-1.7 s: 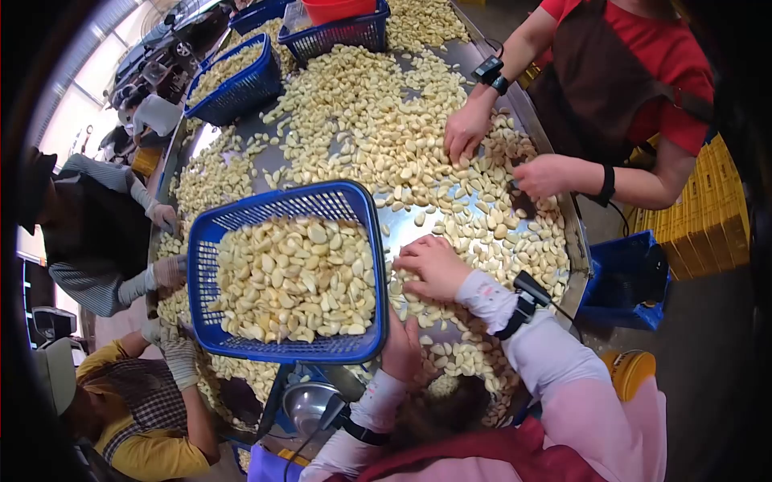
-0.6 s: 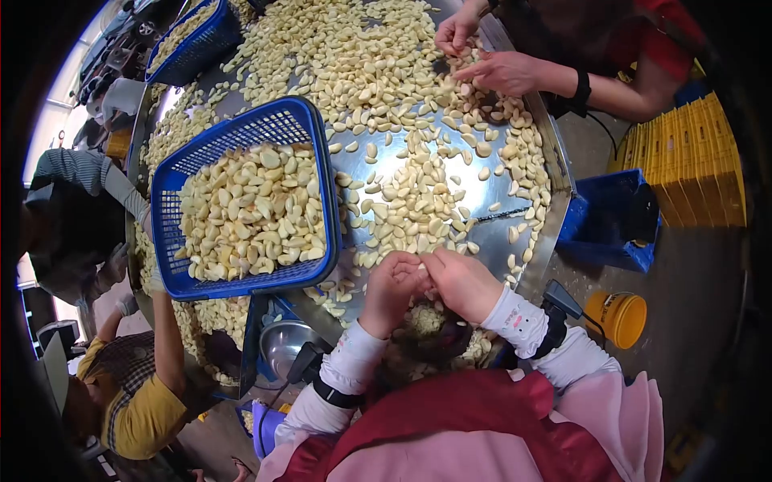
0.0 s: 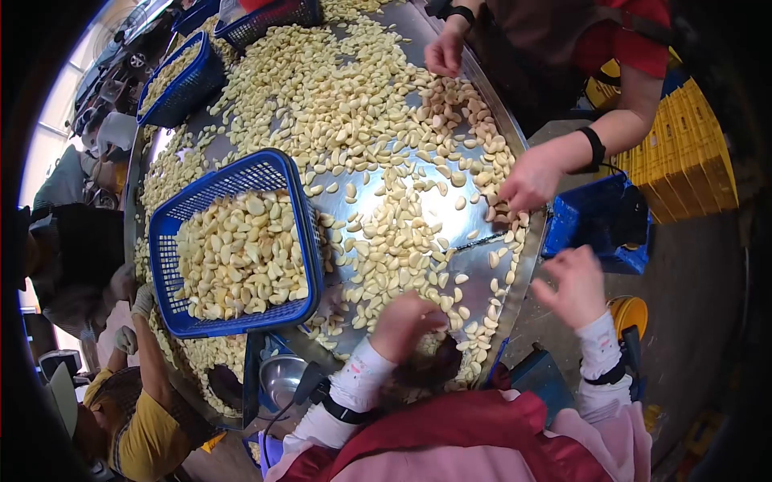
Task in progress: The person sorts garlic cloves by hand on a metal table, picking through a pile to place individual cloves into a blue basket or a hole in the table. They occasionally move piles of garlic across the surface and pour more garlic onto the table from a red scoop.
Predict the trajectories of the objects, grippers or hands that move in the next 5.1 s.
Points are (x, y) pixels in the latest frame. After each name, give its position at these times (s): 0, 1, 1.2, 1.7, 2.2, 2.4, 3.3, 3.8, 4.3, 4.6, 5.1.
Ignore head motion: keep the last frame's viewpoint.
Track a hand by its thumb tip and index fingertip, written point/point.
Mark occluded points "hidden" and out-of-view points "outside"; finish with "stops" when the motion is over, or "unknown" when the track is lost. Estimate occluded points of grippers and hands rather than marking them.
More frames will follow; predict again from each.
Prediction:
left hand: (444, 325)/(443, 318) (439, 281)/(453, 289) (410, 260)/(409, 247) (417, 304)/(415, 276) (448, 333)/(439, 305) (368, 275)/(386, 276) (402, 376)/(402, 356) (364, 342)/(366, 331) (382, 332)/(371, 326) (343, 336)/(337, 331) (361, 356)/(356, 346)
right hand: (552, 277)/(553, 276) (455, 273)/(464, 297) (561, 267)/(552, 295) (432, 224)/(430, 217) (417, 233)/(423, 226) (405, 250)/(404, 239) (446, 348)/(431, 329) (438, 315)/(412, 290) (386, 326)/(387, 321) (372, 306)/(371, 301) (378, 330)/(377, 323)

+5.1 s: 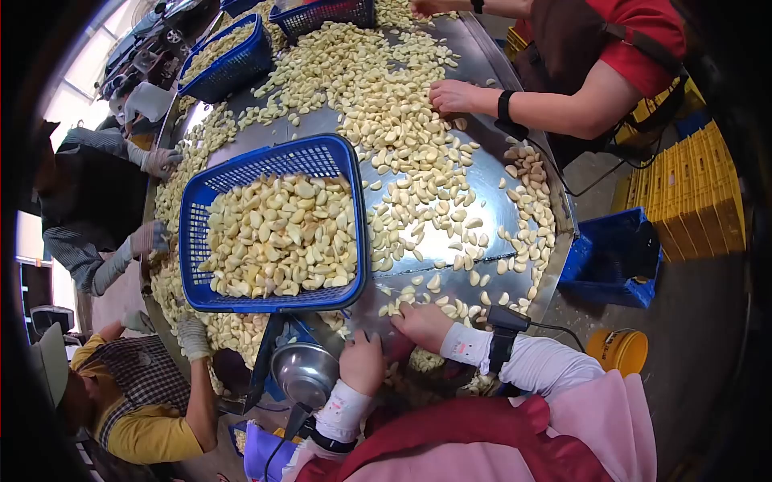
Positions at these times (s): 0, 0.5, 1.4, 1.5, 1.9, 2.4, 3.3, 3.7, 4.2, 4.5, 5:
pile of peeled garlic cloves: (416, 163) (416, 163) (404, 151) (409, 184) (457, 255) (452, 339) hidden hidden hidden hidden hidden
left hand: (384, 353)/(381, 341) (392, 309)/(385, 295) (404, 250)/(404, 247) (427, 264)/(432, 257) (433, 268)/(437, 243) (402, 338)/(394, 301) (461, 311)/(455, 309) (467, 301)/(467, 295) (451, 315)/(447, 292) (413, 238)/(414, 232) (418, 250)/(413, 228)
right hand: (404, 328)/(404, 322) (419, 248)/(421, 248) (382, 154)/(386, 119) (388, 189)/(387, 149) (455, 255)/(460, 207) (500, 318)/(493, 277) (470, 297)/(470, 302) (488, 288)/(486, 308) (441, 261)/(443, 258) (446, 271)/(443, 266) (451, 239)/(453, 237)

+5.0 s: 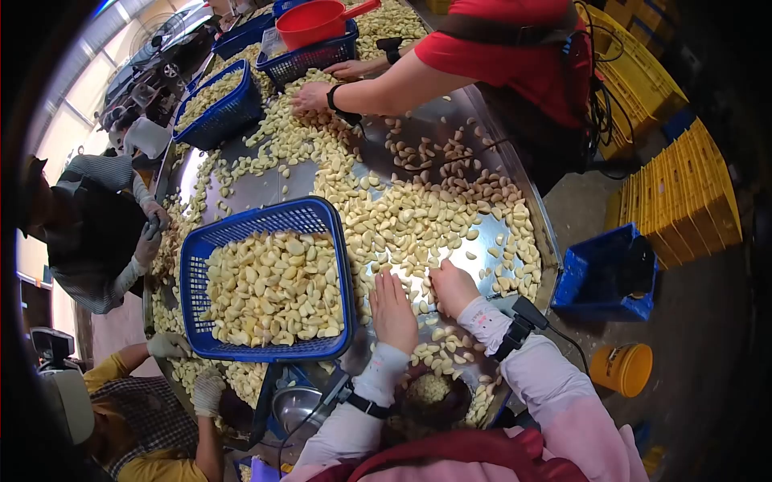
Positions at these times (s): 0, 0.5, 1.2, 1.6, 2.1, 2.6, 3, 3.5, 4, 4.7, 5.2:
peeled garlic clove: hidden hidden hidden hidden hidden hidden hidden (441, 344) (474, 360) hidden hidden
left hand: (405, 298)/(399, 277) (425, 287)/(422, 277) (413, 285)/(414, 278) (434, 296)/(432, 273) (428, 333)/(414, 305) (397, 339)/(387, 320) (393, 337)/(382, 309) (442, 354)/(441, 343) (466, 359)/(474, 357) (482, 371)/(483, 365) (381, 329)/(386, 310)
right hand: (437, 285)/(438, 283) (444, 276)/(442, 282) (437, 279)/(435, 283) (427, 238)/(432, 239) (429, 261)/(435, 260) (344, 210)/(346, 186) (427, 314)/(422, 304) (449, 345)/(454, 345) (484, 365)/(474, 374) (489, 384)/(493, 384) (478, 384)/(478, 379)

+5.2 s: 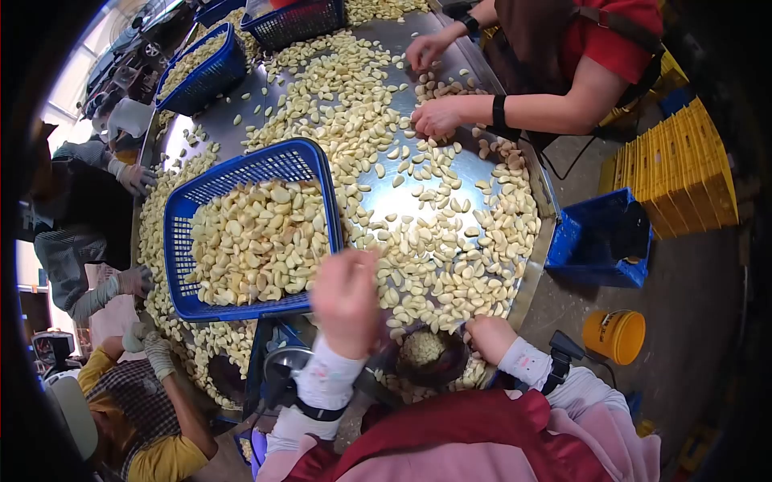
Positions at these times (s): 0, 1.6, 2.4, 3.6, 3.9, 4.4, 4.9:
left hand: (373, 274)/(378, 251) (395, 270)/(399, 255) (413, 280)/(412, 270) (435, 313)/(429, 282) (423, 293)/(419, 275) (386, 255)/(383, 235) (407, 276)/(409, 269)
right hand: (476, 338)/(476, 334) (449, 263)/(449, 264) (541, 239)/(541, 262) (379, 197)/(381, 198) (312, 163)/(312, 154) (400, 241)/(402, 237) (407, 254)/(410, 268)

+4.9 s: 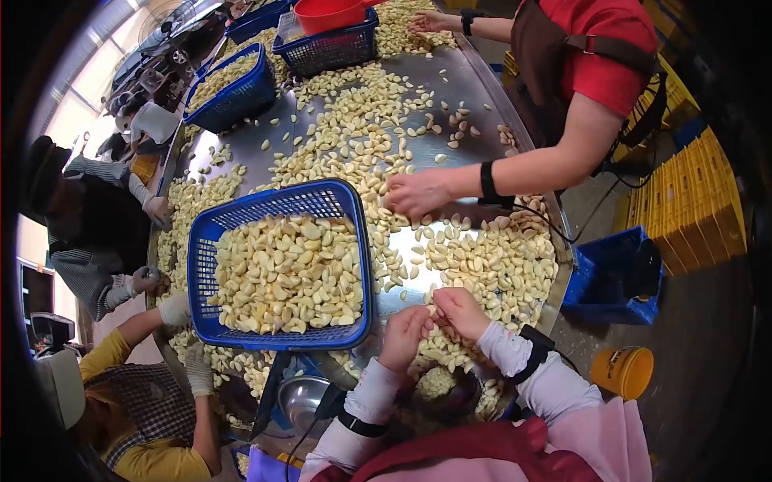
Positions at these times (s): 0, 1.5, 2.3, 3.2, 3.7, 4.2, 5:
left hand: (430, 318)/(432, 311) (422, 365)/(427, 335) (416, 417)/(426, 395) (438, 358)/(431, 357) (442, 333)/(441, 308) (433, 396)/(436, 367) (421, 358)/(412, 319)
right hand: (431, 298)/(433, 310) (390, 214)/(386, 197) (478, 412)/(455, 375) (444, 369)/(444, 356) (598, 298)/(598, 286) (479, 390)/(472, 363) (371, 240)/(357, 212)

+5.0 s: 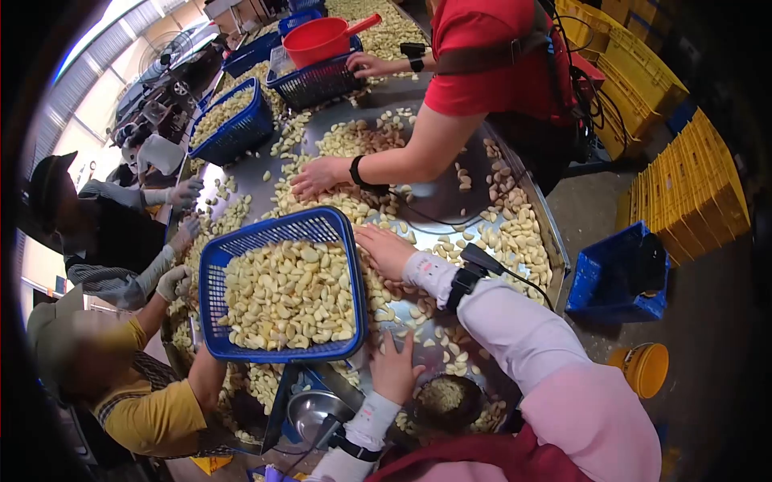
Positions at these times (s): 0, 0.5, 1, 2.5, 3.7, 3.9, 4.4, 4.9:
left hand: (420, 369)/(409, 332) (416, 357)/(383, 323) (428, 381)/(427, 353) (405, 336)/(404, 331) (382, 373)/(377, 350) (402, 370)/(403, 348) (423, 396)/(428, 389) (430, 335)/(431, 331)
right hand: (367, 260)/(352, 235) (370, 262)/(375, 258) (483, 356)/(472, 315) (506, 289)/(496, 289) (434, 332)/(430, 296) (448, 351)/(445, 344) (438, 356)/(435, 351) (469, 312)/(471, 307)

